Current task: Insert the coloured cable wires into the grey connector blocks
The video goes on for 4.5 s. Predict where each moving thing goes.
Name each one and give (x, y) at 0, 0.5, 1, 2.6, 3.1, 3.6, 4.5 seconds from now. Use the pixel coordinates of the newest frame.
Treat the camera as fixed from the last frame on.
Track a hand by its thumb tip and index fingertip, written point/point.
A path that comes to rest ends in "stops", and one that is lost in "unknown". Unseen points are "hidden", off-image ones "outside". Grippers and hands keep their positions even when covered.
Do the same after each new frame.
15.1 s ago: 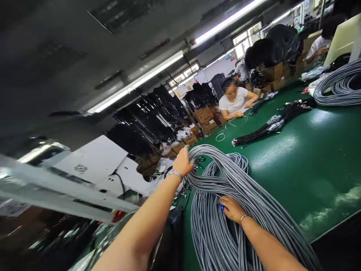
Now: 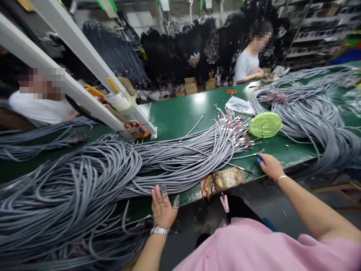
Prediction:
small bunch of grey cables with coloured wire ends: hidden hidden hidden (155, 196) (168, 201) (193, 186) (260, 240)
left hand: (178, 197)/(164, 186) (181, 195)/(168, 186) (197, 202)/(184, 197) (156, 189)/(158, 190) (164, 192)/(165, 191) (187, 180)/(196, 181) (252, 226)/(257, 236)

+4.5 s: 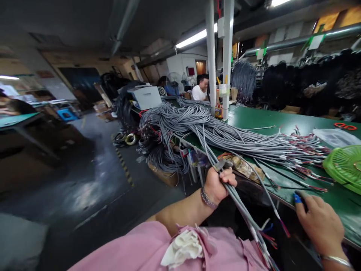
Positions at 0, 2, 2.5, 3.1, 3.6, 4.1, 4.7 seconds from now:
small bunch of grey cables with coloured wire ends: (225, 179) (213, 196) (230, 179) (181, 208) (197, 192) (200, 191) (188, 194)
left hand: (228, 166)/(225, 173) (216, 184)/(222, 179) (222, 157)/(220, 162) (190, 203)/(195, 200) (192, 197)/(194, 184) (217, 210)/(216, 211) (203, 193)/(203, 201)

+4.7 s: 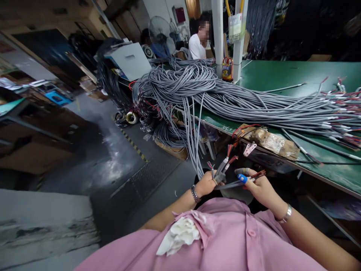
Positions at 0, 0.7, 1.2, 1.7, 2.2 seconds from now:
small bunch of grey cables with coloured wire ends: (206, 178) (213, 175) (215, 177) (215, 182) (209, 185)
left hand: (226, 175)/(224, 182) (228, 178)/(232, 177) (234, 184)/(231, 185) (228, 184)/(227, 184) (197, 121)/(222, 122)
right hand: (239, 178)/(235, 173) (244, 174)/(242, 176) (239, 179)/(235, 176) (234, 184)/(234, 189) (227, 195)/(223, 191)

